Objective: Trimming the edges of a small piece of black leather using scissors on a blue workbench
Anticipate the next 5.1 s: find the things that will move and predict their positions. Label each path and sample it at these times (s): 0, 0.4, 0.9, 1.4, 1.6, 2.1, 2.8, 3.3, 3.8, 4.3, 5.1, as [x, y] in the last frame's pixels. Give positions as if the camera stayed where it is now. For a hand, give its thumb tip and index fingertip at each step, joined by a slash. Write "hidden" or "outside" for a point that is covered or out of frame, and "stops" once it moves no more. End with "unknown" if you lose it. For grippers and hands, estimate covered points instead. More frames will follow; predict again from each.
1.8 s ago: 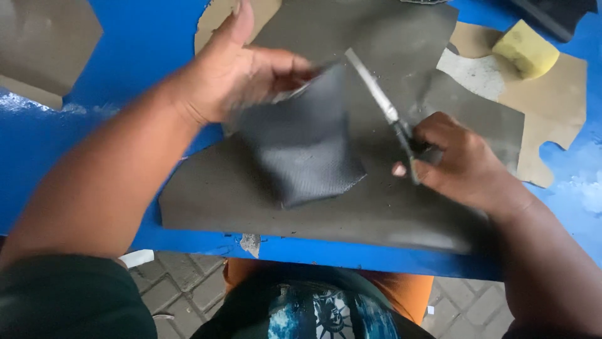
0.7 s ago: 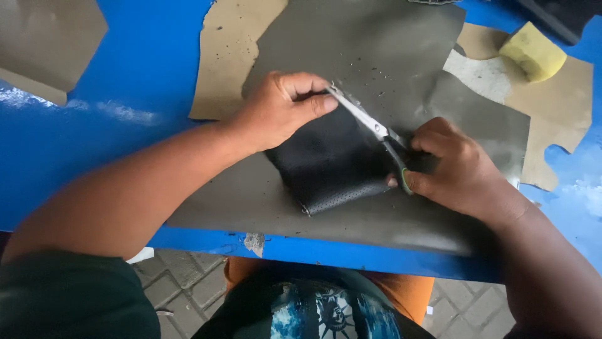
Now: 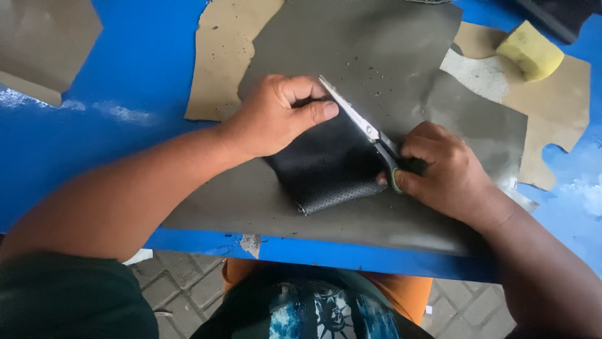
small black perforated leather piece: [325, 156] [324, 158] [323, 153] [325, 152] [325, 157] [318, 153] [268, 164] [297, 130] [302, 133] [310, 147] [310, 168]
black-handled scissors: [373, 135] [370, 137] [372, 133] [375, 137] [375, 141] [373, 136] [391, 128] [393, 138] [391, 139] [385, 143] [372, 138]
left hand: [335, 110]/[331, 111] [336, 121]/[340, 112] [339, 106]/[332, 112] [333, 115]/[321, 119] [334, 118]/[331, 117] [331, 117]/[323, 118] [309, 139]/[302, 115] [314, 94]/[319, 75] [317, 97]/[312, 86] [334, 109]/[329, 102] [346, 150]/[347, 129]
right hand: [388, 175]/[409, 167] [392, 177]/[408, 168] [391, 173]/[401, 158] [391, 178]/[412, 165] [396, 178]/[417, 168] [397, 174]/[407, 160] [392, 187]/[414, 162] [408, 195]/[412, 169] [406, 194]/[412, 184] [393, 195]/[407, 181] [378, 189]/[407, 181]

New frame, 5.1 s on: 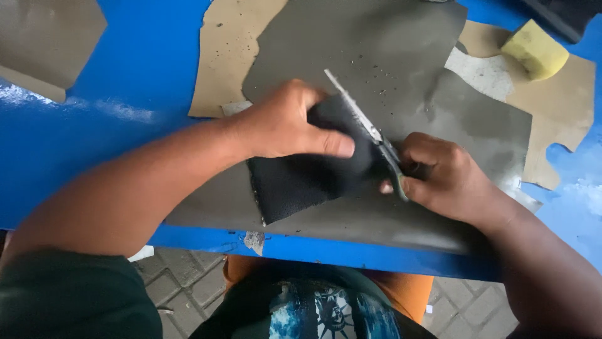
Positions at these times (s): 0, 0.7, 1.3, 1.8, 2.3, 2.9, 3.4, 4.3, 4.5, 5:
small black perforated leather piece: [314, 166] [306, 145] [303, 144] [306, 144] [307, 152] [318, 151] [318, 157] [314, 155] [314, 157] [316, 122]
black-handled scissors: [376, 137] [399, 148] [385, 148] [381, 140] [378, 141] [380, 136] [377, 134] [376, 132] [375, 131] [393, 110]
left hand: [350, 148]/[351, 127] [320, 118]/[325, 113] [334, 101]/[296, 110] [338, 102]/[299, 111] [341, 112]/[322, 125] [340, 100]/[319, 111] [348, 111]/[341, 123] [339, 99]/[341, 109] [351, 102]/[347, 114] [313, 60]/[313, 43]
right hand: [382, 188]/[410, 179] [419, 203]/[419, 181] [400, 201]/[421, 184] [391, 191]/[418, 187] [390, 191]/[421, 183] [382, 185]/[410, 179] [387, 182]/[402, 173] [384, 180]/[402, 165] [381, 177]/[404, 167] [394, 164]/[417, 156]

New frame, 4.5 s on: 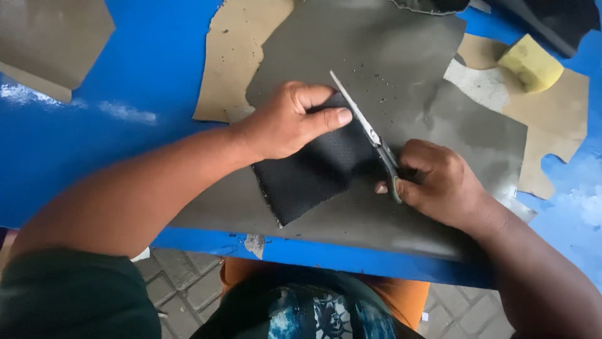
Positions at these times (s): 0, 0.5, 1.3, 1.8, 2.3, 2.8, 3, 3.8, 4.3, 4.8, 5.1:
small black perforated leather piece: [315, 162] [318, 128] [330, 141] [331, 147] [332, 147] [328, 109] [334, 141] [339, 155] [333, 157] [331, 161] [330, 163]
black-handled scissors: [374, 138] [393, 118] [385, 123] [378, 133] [376, 127] [384, 127] [391, 129] [380, 131] [375, 131] [371, 135] [370, 135]
left hand: [352, 110]/[349, 122] [317, 68]/[317, 52] [330, 88]/[337, 74] [345, 104]/[339, 96] [356, 102]/[344, 97] [311, 56]/[289, 43] [333, 98]/[338, 99] [338, 101]/[341, 102] [337, 101]/[328, 113] [341, 110]/[345, 111] [342, 114]/[349, 110]
right hand: [380, 183]/[402, 174] [392, 171]/[415, 163] [384, 179]/[412, 158] [379, 187]/[406, 173] [377, 172]/[397, 166] [384, 182]/[408, 172] [388, 183]/[408, 171] [392, 178]/[414, 168] [385, 175]/[417, 170] [380, 184]/[411, 171] [379, 183]/[408, 168]

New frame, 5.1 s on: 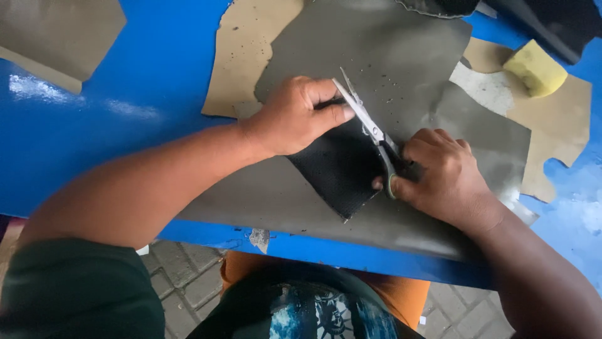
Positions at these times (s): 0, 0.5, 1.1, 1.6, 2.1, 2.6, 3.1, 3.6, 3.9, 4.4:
small black perforated leather piece: [337, 160] [324, 141] [281, 151] [317, 150] [320, 152] [320, 155] [313, 151] [311, 149] [314, 150] [315, 152]
black-handled scissors: [376, 135] [401, 121] [408, 113] [389, 131] [383, 136] [378, 135] [398, 119] [377, 138] stops
left hand: [351, 112]/[358, 108] [327, 85]/[340, 66] [311, 120]/[311, 114] [352, 98]/[356, 94] [358, 95]/[355, 104] [358, 98]/[359, 113] [355, 102]/[357, 101] [355, 111]/[354, 106] [352, 103]/[359, 92] [353, 106]/[357, 99]
right hand: [384, 182]/[413, 168] [400, 176]/[419, 168] [402, 166]/[424, 159] [388, 186]/[412, 170] [383, 184]/[401, 166] [379, 183]/[400, 169] [388, 168]/[405, 163] [377, 193]/[404, 174] [374, 189]/[410, 179] [372, 188]/[405, 176]

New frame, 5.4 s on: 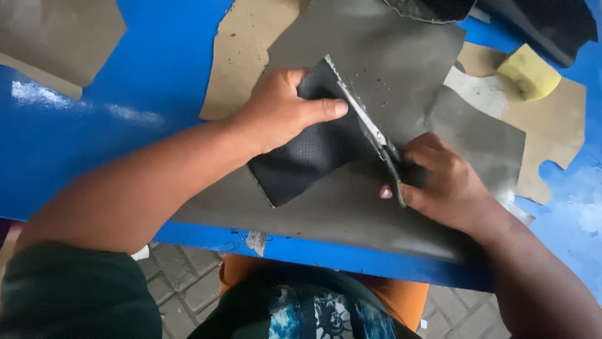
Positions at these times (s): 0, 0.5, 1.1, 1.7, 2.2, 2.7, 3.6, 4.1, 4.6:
small black perforated leather piece: [312, 139] [313, 138] [311, 144] [312, 140] [313, 140] [330, 141] [326, 141] [326, 144] [346, 152]
black-handled scissors: [381, 139] [373, 135] [371, 135] [376, 139] [374, 140] [397, 133] [402, 128] [399, 114] [388, 119]
left hand: [344, 108]/[340, 100] [347, 97]/[330, 102] [354, 125]/[352, 111] [344, 110]/[342, 106] [346, 110]/[341, 107] [342, 98]/[353, 89] [302, 102]/[308, 99] [343, 81]/[343, 83] [350, 86]/[354, 79]
right hand: [383, 195]/[401, 173] [373, 181]/[395, 170] [376, 175]/[394, 171] [382, 183]/[397, 173] [379, 181]/[396, 182] [418, 174]/[409, 198] [427, 168]/[445, 156] [408, 165]/[427, 149] [403, 164]/[416, 143]

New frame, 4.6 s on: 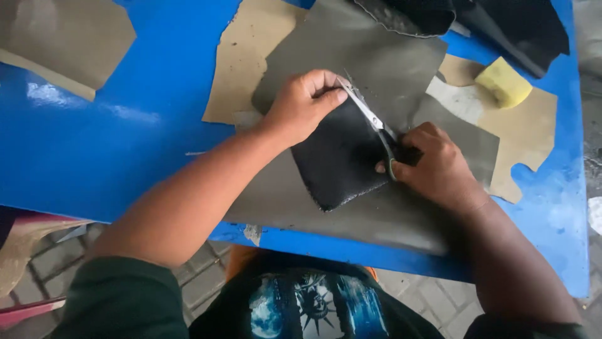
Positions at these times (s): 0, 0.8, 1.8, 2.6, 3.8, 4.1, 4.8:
left hand: [343, 94]/[347, 87] [346, 101]/[344, 104] [347, 107]/[345, 111] [343, 109]/[339, 109] [344, 105]/[338, 108] [348, 106]/[341, 108] [345, 110]/[339, 116]
right hand: [391, 165]/[402, 146] [374, 174]/[403, 164] [381, 176]/[406, 163] [377, 170]/[397, 159] [379, 165]/[400, 157] [387, 165]/[399, 158] [392, 166]/[400, 156]

